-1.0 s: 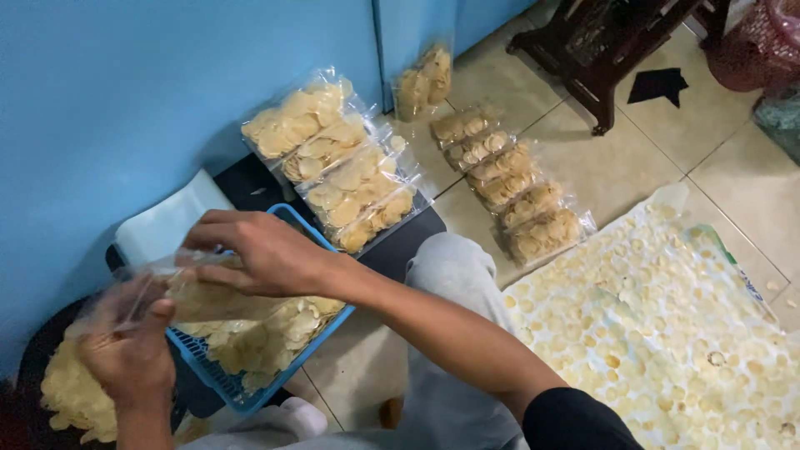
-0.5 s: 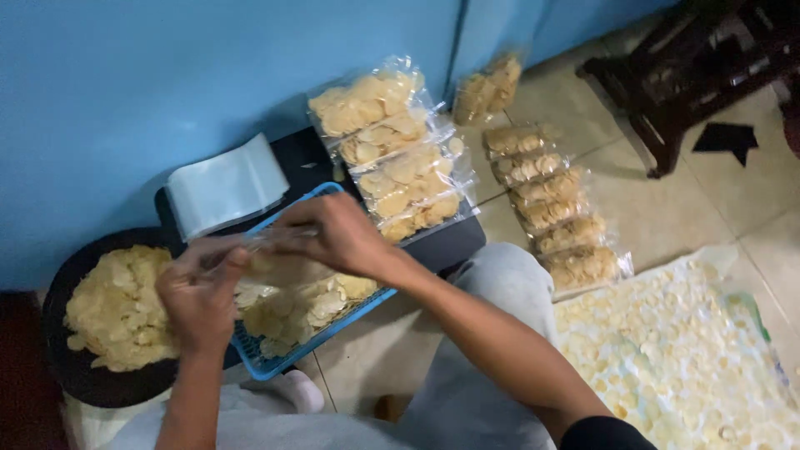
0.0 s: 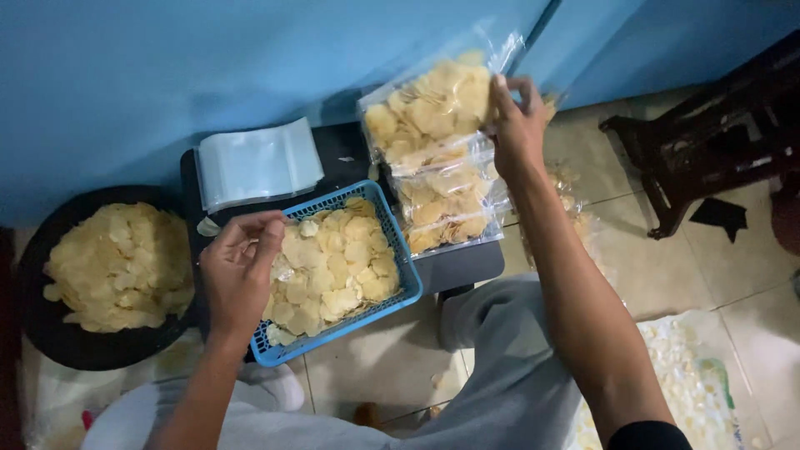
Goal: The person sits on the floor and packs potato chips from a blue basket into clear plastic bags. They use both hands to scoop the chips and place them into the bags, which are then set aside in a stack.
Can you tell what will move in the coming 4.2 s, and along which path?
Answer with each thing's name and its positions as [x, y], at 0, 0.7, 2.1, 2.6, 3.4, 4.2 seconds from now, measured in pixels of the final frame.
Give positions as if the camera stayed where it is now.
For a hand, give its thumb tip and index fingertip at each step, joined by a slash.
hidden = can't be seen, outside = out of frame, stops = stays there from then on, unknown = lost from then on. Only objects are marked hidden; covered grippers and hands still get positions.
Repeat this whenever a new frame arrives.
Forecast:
clear plastic bag filled with chips: [435, 103] [486, 171] [456, 264] stops
empty clear plastic bag: hidden hidden hidden hidden [292, 147] [247, 197]
left hand: [278, 223]/[278, 218] [313, 243]/[312, 235] [273, 236]/[275, 227] [98, 217]/[104, 209] [64, 229]/[66, 221] [301, 233]/[294, 210]
right hand: [498, 76]/[499, 86] [541, 167]/[540, 174] [503, 287]/[495, 290] [363, 221]/[365, 216] [328, 148]/[344, 129] [323, 211]/[318, 208]

